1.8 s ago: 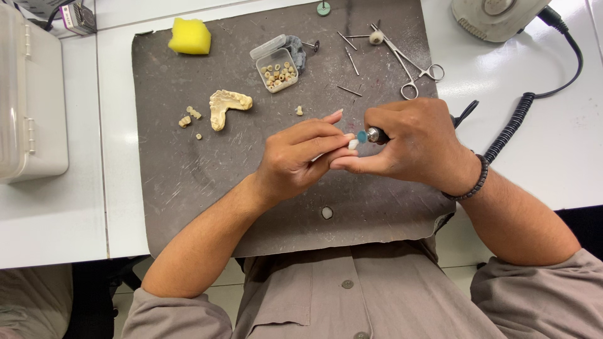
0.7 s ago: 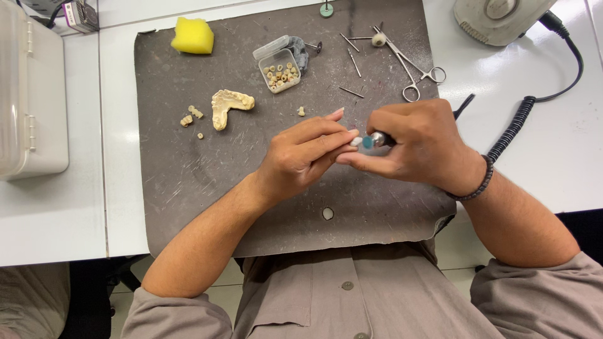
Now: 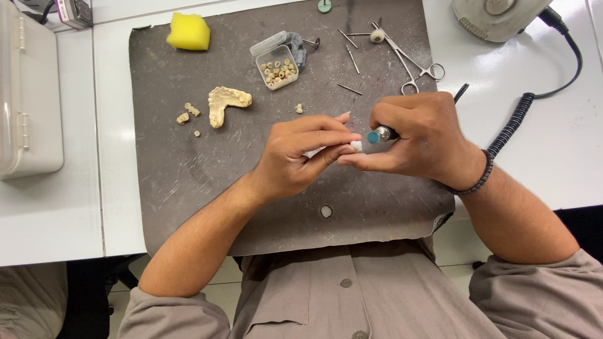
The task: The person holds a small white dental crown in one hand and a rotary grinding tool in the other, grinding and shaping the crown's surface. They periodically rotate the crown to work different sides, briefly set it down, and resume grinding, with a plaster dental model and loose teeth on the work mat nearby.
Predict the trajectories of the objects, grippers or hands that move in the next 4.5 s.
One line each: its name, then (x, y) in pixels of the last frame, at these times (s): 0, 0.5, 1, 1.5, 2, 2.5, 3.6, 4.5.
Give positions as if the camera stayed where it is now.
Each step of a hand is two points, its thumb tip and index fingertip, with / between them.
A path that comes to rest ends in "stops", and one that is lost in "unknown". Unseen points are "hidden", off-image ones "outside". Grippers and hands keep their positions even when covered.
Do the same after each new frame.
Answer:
rotary grinding handpiece with teal disc: (384, 134) (378, 141) (379, 139) (376, 144) (375, 144) (377, 142) (378, 142) (376, 149)
left hand: (348, 150)/(358, 138) (346, 151)/(358, 140) (348, 157)/(355, 145) (346, 157)/(355, 145) (347, 156)/(354, 145) (347, 156)/(355, 146) (349, 158)/(354, 148) (351, 163)/(356, 153)
right hand: (345, 159)/(388, 135) (343, 158)/(391, 142) (346, 164)/(391, 141) (344, 164)/(392, 148) (345, 163)/(394, 146) (345, 163)/(396, 147) stops

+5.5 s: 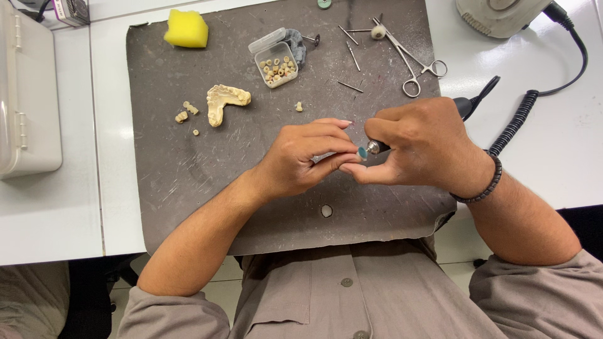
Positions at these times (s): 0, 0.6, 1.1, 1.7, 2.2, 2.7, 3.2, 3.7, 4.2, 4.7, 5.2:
small white dental crown: (361, 156) (361, 157) (362, 156) (361, 159) (360, 156) (361, 156) (362, 159) (362, 160) (361, 158) (362, 154) (351, 135)
rotary grinding handpiece with teal disc: (376, 147) (376, 148) (378, 143) (375, 147) (377, 148) (378, 147) (379, 146) (374, 147) (377, 152) (381, 153) (404, 151)
left hand: (352, 161)/(355, 153) (352, 162)/(355, 154) (351, 162)/(355, 152) (352, 164)/(355, 154) (350, 162)/(355, 151) (350, 162)/(355, 151) (352, 163)/(355, 155) (353, 165)/(356, 157) (353, 165)/(356, 157) (352, 161)/(357, 152) (345, 145)/(349, 132)
right hand: (347, 168)/(398, 150) (347, 168)/(398, 150) (350, 168)/(395, 145) (346, 169)/(394, 150) (347, 168)/(397, 148) (347, 167)/(393, 149) (347, 170)/(400, 148) (345, 172)/(396, 148) (347, 172)/(399, 150) (348, 170)/(397, 150) (356, 140)/(363, 130)

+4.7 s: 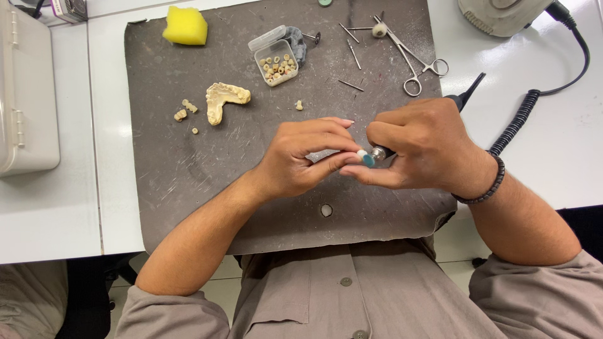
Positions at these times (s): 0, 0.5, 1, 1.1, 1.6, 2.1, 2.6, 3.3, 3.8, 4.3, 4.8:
small white dental crown: (362, 153) (351, 134) (348, 127) (350, 126) (352, 120) (353, 121) (349, 126) (347, 128) (352, 132) (357, 142) (362, 150)
rotary grinding handpiece with teal disc: (381, 153) (404, 151) (400, 141) (401, 141) (406, 137) (404, 136) (417, 124) (413, 135) (408, 149) (389, 132) (380, 144)
left hand: (352, 160)/(357, 151) (345, 144)/(349, 131) (347, 136)/(344, 126) (346, 136)/(345, 125) (344, 130)/(349, 117) (350, 130)/(355, 118) (346, 138)/(348, 124) (341, 137)/(347, 124) (344, 144)/(348, 130) (350, 152)/(351, 142) (353, 163)/(356, 152)
right hand: (348, 169)/(397, 150) (356, 139)/(363, 129) (358, 130)/(359, 118) (359, 128)/(359, 116) (358, 128)/(362, 118) (363, 127)/(362, 116) (381, 118)/(379, 105) (375, 123)/(376, 112) (361, 139)/(364, 126) (347, 167)/(389, 134) (342, 179)/(374, 150)

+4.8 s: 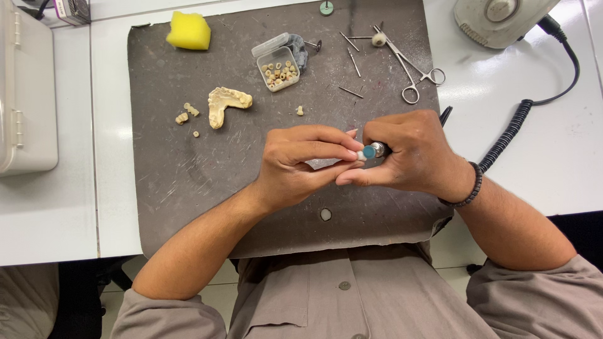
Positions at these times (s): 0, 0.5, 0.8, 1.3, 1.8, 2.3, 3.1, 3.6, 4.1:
small white dental crown: (361, 155) (359, 155) (359, 155) (361, 158) (360, 159) (358, 156) (312, 261) hidden hidden
rotary grinding handpiece with teal disc: (379, 150) (379, 151) (378, 152) (381, 149) (381, 152) (376, 153) (420, 109) (427, 102) (426, 105)
left hand: (352, 168)/(355, 158) (352, 166)/(354, 157) (352, 169)/(353, 159) (351, 169)/(355, 160) (351, 170)/(355, 161) (353, 168)/(354, 157) (334, 118)/(339, 109) (347, 120)/(342, 111) (375, 338)/(374, 312)
right hand: (341, 184)/(373, 156) (339, 181)/(372, 156) (340, 181)/(374, 157) (342, 183)/(384, 157) (340, 181)/(385, 155) (337, 182)/(382, 158) (375, 100)/(388, 100) (382, 94)/(396, 95) (380, 98)/(395, 96)

